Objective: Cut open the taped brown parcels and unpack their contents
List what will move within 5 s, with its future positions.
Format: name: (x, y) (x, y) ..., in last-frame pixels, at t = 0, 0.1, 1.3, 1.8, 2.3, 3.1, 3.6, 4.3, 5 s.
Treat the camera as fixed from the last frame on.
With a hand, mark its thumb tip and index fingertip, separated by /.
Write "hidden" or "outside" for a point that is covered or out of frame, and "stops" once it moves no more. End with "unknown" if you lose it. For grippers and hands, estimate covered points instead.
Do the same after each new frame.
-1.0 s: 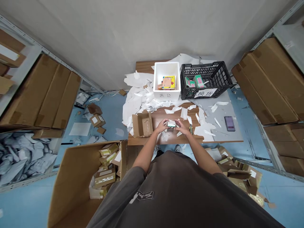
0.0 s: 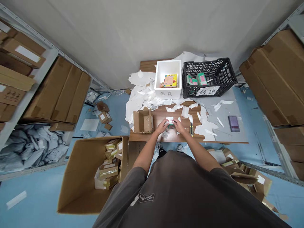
green and pink product box: (171, 124) (170, 123) (174, 122) (174, 121) (171, 119) (194, 90) (212, 72) (200, 79) (201, 79)
right hand: (173, 122)/(171, 121) (172, 122)/(171, 121) (172, 125)/(171, 123) (170, 124)/(172, 116) (168, 121)/(168, 114) (198, 94)/(201, 85) (220, 73)/(222, 68) (209, 81)/(210, 76) (182, 123)/(184, 118)

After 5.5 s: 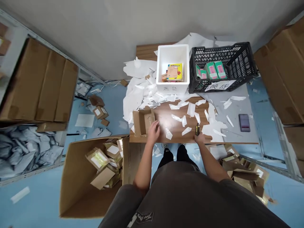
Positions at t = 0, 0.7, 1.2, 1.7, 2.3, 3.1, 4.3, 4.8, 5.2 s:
small open cardboard box: (144, 122) (146, 123) (146, 122) (147, 122) (147, 122) (150, 125) outside (297, 217) hidden
yellow and black utility knife: (197, 130) (151, 121) (177, 129) (196, 135) (199, 131) stops
left hand: (160, 127)/(160, 121) (147, 139)/(145, 134) (141, 139)/(142, 133) (145, 142)/(141, 134) (148, 134)/(144, 128) (150, 140)/(150, 140) outside (302, 214)/outside (250, 158)/(259, 148)
right hand: (194, 135)/(197, 132) (149, 128)/(153, 123) unknown

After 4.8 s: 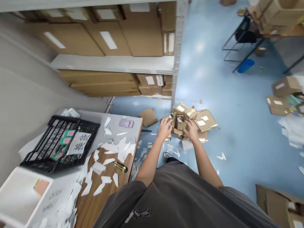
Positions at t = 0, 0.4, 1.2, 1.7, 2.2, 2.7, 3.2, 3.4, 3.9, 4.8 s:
flat brown parcel with yellow tape: hidden hidden hidden outside outside outside outside outside outside (99, 196)
left hand: (171, 126)/(172, 120) (131, 150)/(124, 142) outside outside outside outside outside outside outside (111, 203)/(96, 203)
right hand: (184, 128)/(184, 121) (145, 136)/(141, 129) outside outside outside outside outside outside outside (108, 197)/(103, 186)

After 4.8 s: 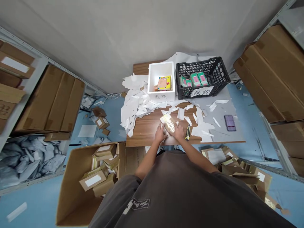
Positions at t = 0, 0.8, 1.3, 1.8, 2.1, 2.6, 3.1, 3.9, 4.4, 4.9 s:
yellow and black utility knife: (188, 132) (188, 132) (188, 132) (188, 132) (188, 132) (188, 132) (188, 132) (188, 132) (187, 133) (180, 126)
flat brown parcel with yellow tape: (169, 124) (166, 124) (163, 125) (165, 123) (165, 123) (162, 123) (162, 124) (164, 122) stops
left hand: (167, 136)/(164, 124) (160, 120)/(160, 117) (160, 134)/(160, 124) (162, 124)/(159, 117) (162, 135)/(162, 125) (158, 121)/(154, 116) (159, 128)/(156, 120) (164, 132)/(158, 117) stops
right hand: (170, 132)/(174, 123) (167, 118)/(168, 114) (168, 135)/(168, 125) (168, 119)/(167, 113) (170, 135)/(169, 125) (165, 118)/(165, 113) (167, 123)/(164, 117) (188, 128)/(187, 122) (187, 132)/(190, 129) (175, 122)/(175, 122)

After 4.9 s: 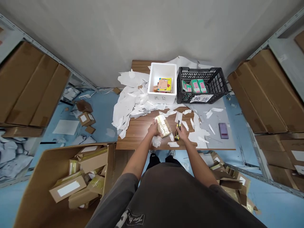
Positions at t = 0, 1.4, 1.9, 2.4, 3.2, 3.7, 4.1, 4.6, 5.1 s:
yellow and black utility knife: (178, 130) (169, 137) (177, 136) (175, 128) (172, 132) (175, 134) (177, 137) (177, 140) (173, 135)
left hand: (161, 137)/(157, 119) (162, 136)/(158, 119) (163, 136)/(159, 119) (164, 137)/(168, 130) (161, 138)/(165, 129) (162, 138)/(165, 129) (162, 138)/(165, 128) (163, 137)/(165, 127) (162, 130)/(163, 121)
right hand: (173, 127)/(174, 127) (166, 137)/(166, 134) (173, 135)/(175, 135) (170, 130)/(175, 125) (172, 132)/(172, 134) unknown

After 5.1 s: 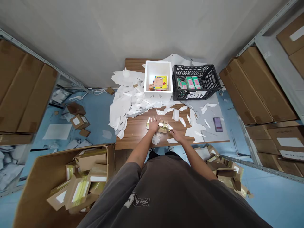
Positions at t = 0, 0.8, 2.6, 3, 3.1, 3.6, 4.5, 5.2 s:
yellow and black utility knife: (171, 131) (176, 128) (172, 124) (166, 125) (165, 123) (165, 121) (164, 131) (169, 140)
flat brown parcel with yellow tape: (158, 125) (158, 127) (163, 119) (155, 123) (154, 123) (152, 127) stops
left hand: (160, 127)/(161, 119) (160, 127)/(160, 121) (157, 125)/(160, 123) (151, 130)/(153, 126) (152, 131)/(155, 127) (158, 136)/(158, 128) (156, 136)/(158, 125) (157, 135)/(158, 125)
right hand: (170, 131)/(170, 131) (174, 129)/(176, 127) (165, 125)/(169, 121) (159, 125)/(163, 123) (159, 125)/(163, 123) (160, 124)/(163, 121) (164, 134)/(165, 132) (162, 138)/(166, 140)

